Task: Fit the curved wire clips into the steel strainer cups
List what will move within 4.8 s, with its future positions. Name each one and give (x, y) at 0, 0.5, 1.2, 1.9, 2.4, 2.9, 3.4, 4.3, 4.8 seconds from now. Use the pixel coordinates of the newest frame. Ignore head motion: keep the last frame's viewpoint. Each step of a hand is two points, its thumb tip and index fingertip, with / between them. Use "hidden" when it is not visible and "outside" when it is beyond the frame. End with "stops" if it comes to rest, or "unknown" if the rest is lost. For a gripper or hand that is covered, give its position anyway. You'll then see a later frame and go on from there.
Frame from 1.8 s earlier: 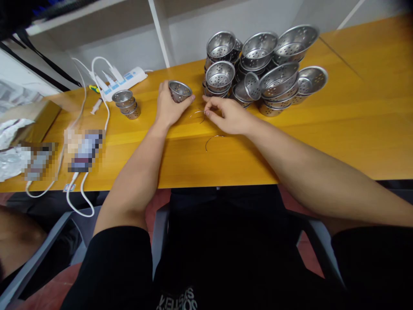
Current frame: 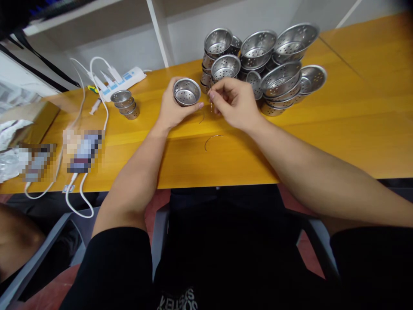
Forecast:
small steel strainer cup: (187, 92) (193, 94) (198, 98) (204, 98) (202, 100) (202, 100) (201, 100) (198, 98) (204, 100)
curved wire clip: (211, 101) (215, 82) (211, 82) (213, 89) (208, 95) (204, 103) (203, 102) (199, 102) hidden
left hand: (207, 104)/(189, 83) (209, 108)/(195, 83) (210, 115)/(202, 86) (211, 123)/(205, 85) (210, 117)/(209, 94) (212, 120)/(208, 91) (211, 119)/(208, 91) (208, 117)/(202, 88) (211, 119)/(207, 93)
right hand: (205, 89)/(201, 93) (209, 83)/(209, 85) (206, 90)/(210, 88) (205, 96)/(210, 96) (204, 93)/(208, 99) (200, 102)/(214, 99) (198, 104)/(210, 101) (201, 118)/(201, 106) (207, 103)/(199, 87)

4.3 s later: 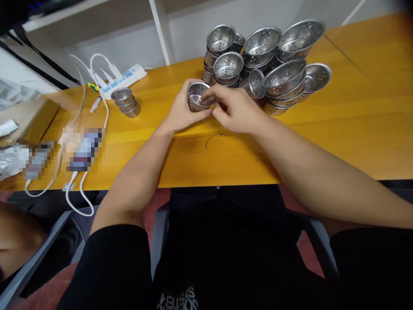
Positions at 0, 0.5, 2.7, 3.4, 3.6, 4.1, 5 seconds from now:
small steel strainer cup: (199, 96) (205, 99) (218, 109) stops
small steel strainer cup: (121, 96) (121, 96) (147, 88) (176, 86) (175, 91) (168, 91) (169, 89)
small steel strainer cup: (127, 105) (127, 105) (154, 99) (178, 97) (178, 101) (173, 104) (177, 106)
small steel strainer cup: (132, 112) (132, 112) (156, 106) (148, 102) stops
curved wire clip: (211, 137) (211, 137) (216, 142) (214, 144) (214, 144) (200, 140) (216, 144)
left hand: (209, 116)/(203, 86) (212, 118)/(208, 91) (158, 89)/(143, 89) (188, 92)/(169, 77) (190, 98)/(174, 85) (180, 94)/(165, 87) (178, 91)/(166, 84)
right hand: (202, 116)/(202, 105) (209, 101)/(200, 85) (223, 145)/(225, 145) (220, 146)/(222, 145) (219, 147)/(220, 145) (202, 138)/(200, 141) (221, 147)/(222, 143)

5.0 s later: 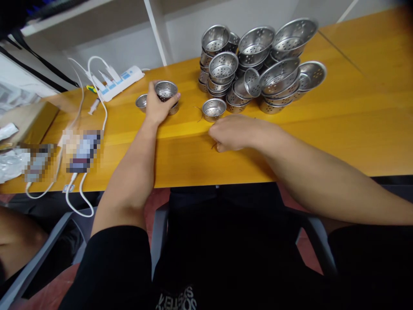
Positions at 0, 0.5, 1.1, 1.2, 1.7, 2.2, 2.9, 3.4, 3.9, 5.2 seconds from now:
small steel strainer cup: (166, 90) (164, 84) (189, 87) (191, 87) (200, 94) (206, 98) (201, 99) (203, 99) (195, 92) (200, 89)
curved wire clip: (214, 144) (196, 129) (211, 83) (212, 82) (213, 80) (212, 86) (206, 98) (204, 101) (199, 92) (202, 89)
left hand: (175, 92)/(164, 85) (181, 90)/(161, 72) (203, 104)/(190, 75) (205, 106)/(192, 75) (211, 111)/(197, 81) (216, 122)/(204, 87) (210, 116)/(205, 87) (214, 116)/(206, 88) (210, 106)/(196, 74) (211, 104)/(202, 74)
right hand: (219, 146)/(220, 143) (202, 133)/(195, 131) (202, 92)/(201, 78) (210, 83)/(203, 78) (201, 88)/(206, 81) (203, 90)/(206, 88) (196, 90)/(203, 94) (199, 102)/(211, 100) (200, 98)/(205, 93) (205, 99)/(200, 91)

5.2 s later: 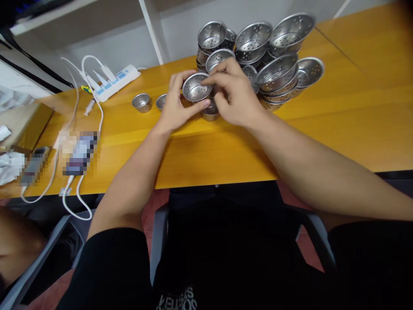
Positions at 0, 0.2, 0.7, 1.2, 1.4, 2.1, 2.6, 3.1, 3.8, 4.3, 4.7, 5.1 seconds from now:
small steel strainer cup: (197, 88) (201, 93) (211, 99) stops
small steel strainer cup: (163, 102) (163, 102) (163, 102) (163, 102) (169, 103) hidden hidden (168, 110) (176, 92) (175, 90) (178, 79) (189, 83)
curved wire clip: hidden hidden hidden (197, 118) (197, 118) (197, 118) (191, 122) (192, 134) (206, 146) (188, 133) (195, 82) (205, 78)
left hand: (208, 103)/(198, 72) (207, 107)/(203, 76) (214, 113)/(213, 81) (180, 100)/(172, 76) (176, 112)/(169, 89) (193, 124)/(196, 117) (185, 123)/(186, 125) (186, 120)/(181, 99) (189, 105)/(183, 78) (194, 101)/(183, 72) (203, 96)/(193, 61) (209, 99)/(193, 74)
right hand: (202, 98)/(197, 90) (212, 79)/(205, 77) (213, 75)/(210, 81) (216, 77)/(208, 81) (202, 90)/(201, 90) (205, 87)/(201, 88) (198, 123)/(192, 127) (204, 134)/(203, 138) (212, 146)/(214, 146) (198, 134)/(196, 134) (195, 93)/(194, 88) (200, 84)/(199, 81)

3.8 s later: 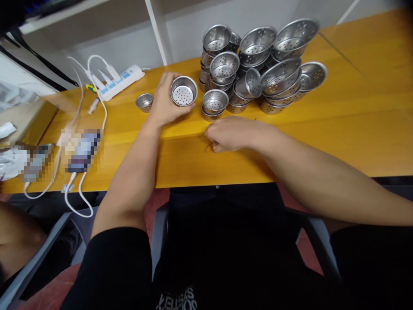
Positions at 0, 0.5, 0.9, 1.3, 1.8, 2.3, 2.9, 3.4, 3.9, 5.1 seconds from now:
small steel strainer cup: (183, 92) (182, 90) (187, 81) (196, 86) (204, 91) (201, 93) (201, 95) (199, 94) (196, 91) (211, 85)
curved wire clip: (208, 146) (191, 133) (200, 83) (210, 80) (211, 80) (207, 88) (203, 98) (201, 96) (198, 93) hidden
left hand: (192, 106)/(186, 79) (197, 102)/(187, 73) (207, 97)/(197, 62) (212, 100)/(197, 75) (214, 110)/(206, 70) (214, 110)/(204, 80) (214, 115)/(206, 84) (212, 115)/(204, 82) (208, 114)/(198, 77) (213, 106)/(203, 73)
right hand: (214, 147)/(216, 147) (201, 134)/(199, 134) (199, 94)/(197, 89) (204, 86)/(203, 83) (206, 86)/(205, 85) (200, 89)/(205, 90) (199, 105)/(213, 96) (198, 101)/(211, 91) (202, 103)/(204, 99) (220, 72)/(220, 76)

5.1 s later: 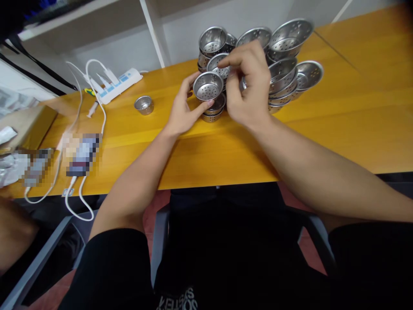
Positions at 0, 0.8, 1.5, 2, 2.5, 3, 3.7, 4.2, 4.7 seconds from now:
small steel strainer cup: (208, 87) (210, 97) stops
small steel strainer cup: (144, 105) (144, 105) (150, 102) (181, 93) (181, 95) (176, 91) (172, 85) stops
curved wire clip: hidden hidden hidden (253, 120) (254, 127) (253, 126) (230, 110) (186, 58) (182, 70)
left hand: (211, 107)/(200, 74) (212, 116)/(204, 81) (159, 111)/(140, 90) (193, 105)/(177, 85) (191, 105)/(179, 89) (191, 99)/(173, 81) (190, 90)/(169, 75) (192, 89)/(171, 72) (193, 90)/(172, 68)
right hand: (217, 73)/(217, 77) (213, 79)/(215, 88) (210, 84)/(205, 86) (196, 134)/(195, 139) (262, 129)/(266, 134) (261, 136)/(266, 131) (240, 113)/(234, 112) (196, 67)/(189, 67) (192, 72)/(186, 75)

